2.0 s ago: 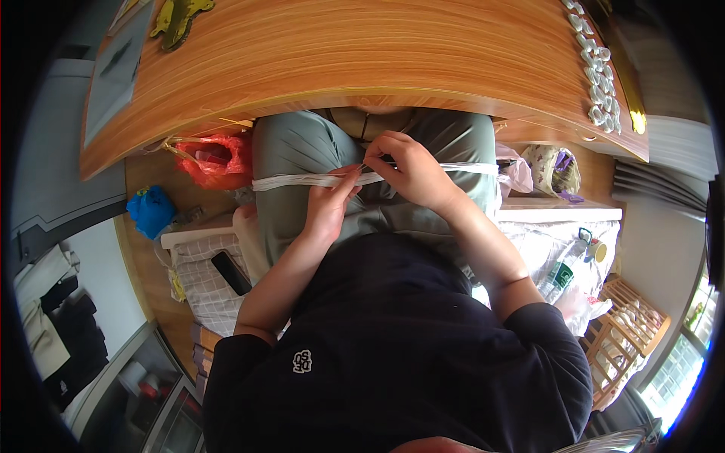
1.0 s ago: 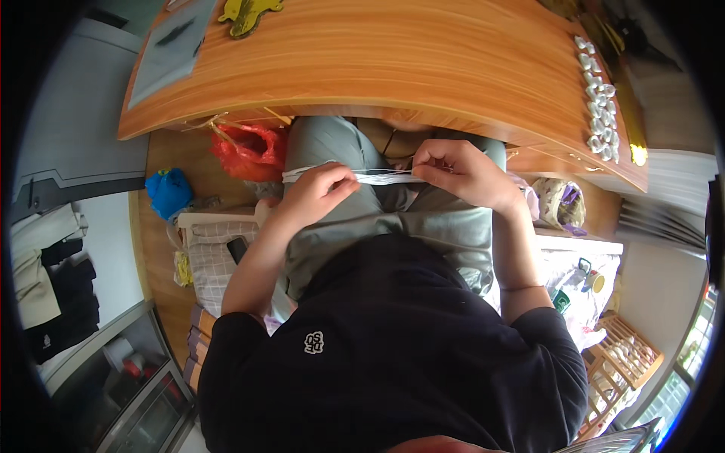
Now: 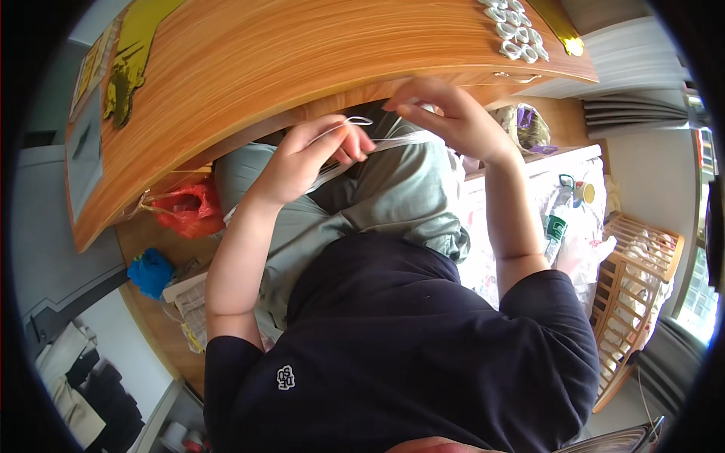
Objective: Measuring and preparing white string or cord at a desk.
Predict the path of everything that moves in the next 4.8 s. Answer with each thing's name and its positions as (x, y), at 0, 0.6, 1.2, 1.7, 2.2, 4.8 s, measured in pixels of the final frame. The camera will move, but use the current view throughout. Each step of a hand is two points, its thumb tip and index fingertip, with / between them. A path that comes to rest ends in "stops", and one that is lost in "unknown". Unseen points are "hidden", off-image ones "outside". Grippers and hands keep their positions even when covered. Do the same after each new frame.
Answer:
single strand of white string: (353, 121) (356, 138) (226, 242) (233, 252) (238, 251) (273, 240)
left hand: (347, 126)/(360, 153) (251, 132)/(276, 171) (65, 387)/(78, 388) (100, 390)/(104, 390) (129, 381)/(131, 380) (111, 283)/(132, 293)
right hand: (408, 116)/(400, 108) (447, 140)/(447, 133) (450, 140)/(449, 135) (457, 128)/(452, 121) (415, 148)/(412, 137) unknown

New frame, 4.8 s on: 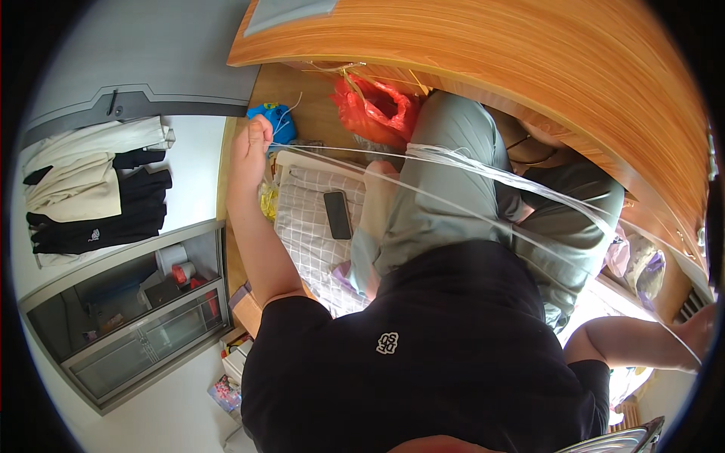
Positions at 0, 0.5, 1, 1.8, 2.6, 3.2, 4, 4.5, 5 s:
single strand of white string: (453, 205) (461, 198) (481, 197) (515, 254) (495, 215) (487, 195) (488, 207) (523, 206) (496, 205)
left hand: (254, 117)/(267, 140) (258, 116)/(266, 139) (265, 120)/(270, 137) (510, 262)/(529, 237) (475, 184)/(475, 200) (475, 178)/(480, 194) (471, 177)/(484, 191) (513, 207)/(520, 210) (494, 180)/(505, 199)

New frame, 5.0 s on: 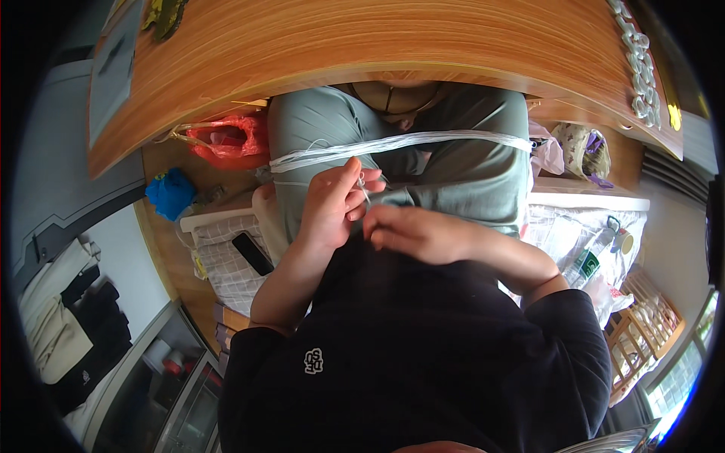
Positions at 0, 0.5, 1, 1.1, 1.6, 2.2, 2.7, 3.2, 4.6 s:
single strand of white string: (364, 187) (384, 175) (354, 141) (363, 147) (408, 182) (394, 166) (405, 191) (385, 181) (392, 209)
left hand: (348, 163)/(373, 175) (356, 169)/(380, 163) (341, 159)/(354, 125) (335, 159)/(365, 132) (388, 189)/(407, 185) (387, 193)/(385, 181) (389, 220)/(399, 201) (343, 199)/(377, 204) (389, 209)/(403, 209)
right hand: (377, 237)/(372, 235) (408, 176)/(399, 163) (393, 210)/(390, 210) (395, 206)/(394, 211) (412, 168)/(409, 190) (415, 179)/(414, 195) (421, 176)/(415, 188) (404, 192)/(404, 206) (381, 215)/(383, 196)

